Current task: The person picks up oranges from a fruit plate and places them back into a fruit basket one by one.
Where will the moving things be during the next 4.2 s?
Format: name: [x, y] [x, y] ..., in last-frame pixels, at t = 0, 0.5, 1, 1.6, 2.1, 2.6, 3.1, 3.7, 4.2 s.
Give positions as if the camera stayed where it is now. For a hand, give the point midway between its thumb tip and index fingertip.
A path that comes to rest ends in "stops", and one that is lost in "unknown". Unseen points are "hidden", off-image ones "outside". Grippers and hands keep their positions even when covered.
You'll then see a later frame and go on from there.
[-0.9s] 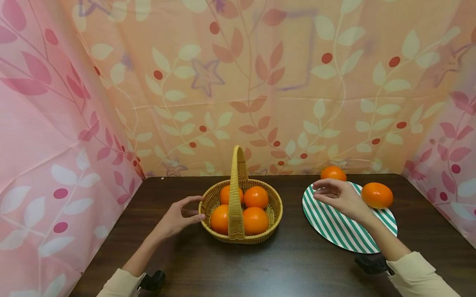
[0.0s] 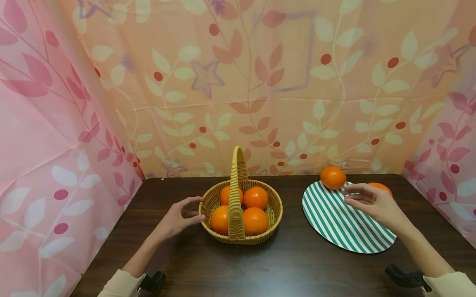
orange: [378, 193] [378, 193] [378, 193] [378, 193] [377, 195] [377, 196] [379, 193] [362, 186] [334, 184]
right hand: [347, 197] [374, 195] [396, 194] [390, 189] [381, 194] [382, 194] [385, 192] [369, 185] [338, 183]

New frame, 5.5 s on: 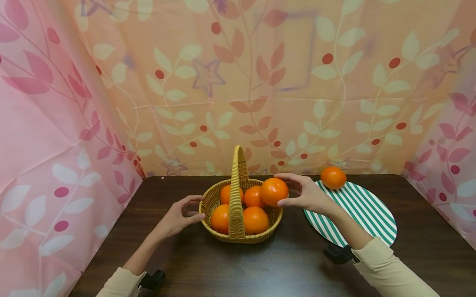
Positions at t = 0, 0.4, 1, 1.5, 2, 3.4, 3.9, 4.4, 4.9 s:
right hand: [276, 190] [272, 198] [274, 198] [292, 197] [313, 198] [352, 186] [347, 179] [341, 173] [336, 174]

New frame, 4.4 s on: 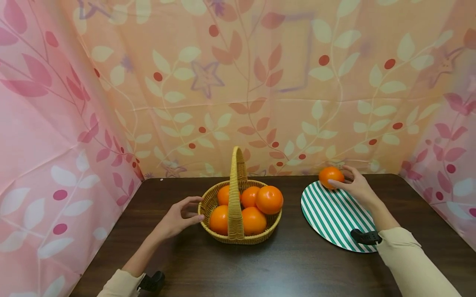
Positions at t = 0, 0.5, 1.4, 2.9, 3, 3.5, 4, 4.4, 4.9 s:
orange: [331, 177] [330, 178] [330, 174] [311, 183] [309, 182] [299, 181] [286, 186] [274, 192] [262, 197]
right hand: [339, 173] [334, 174] [332, 170] [314, 181] [312, 180] [302, 180] [287, 186] [275, 192] [261, 200]

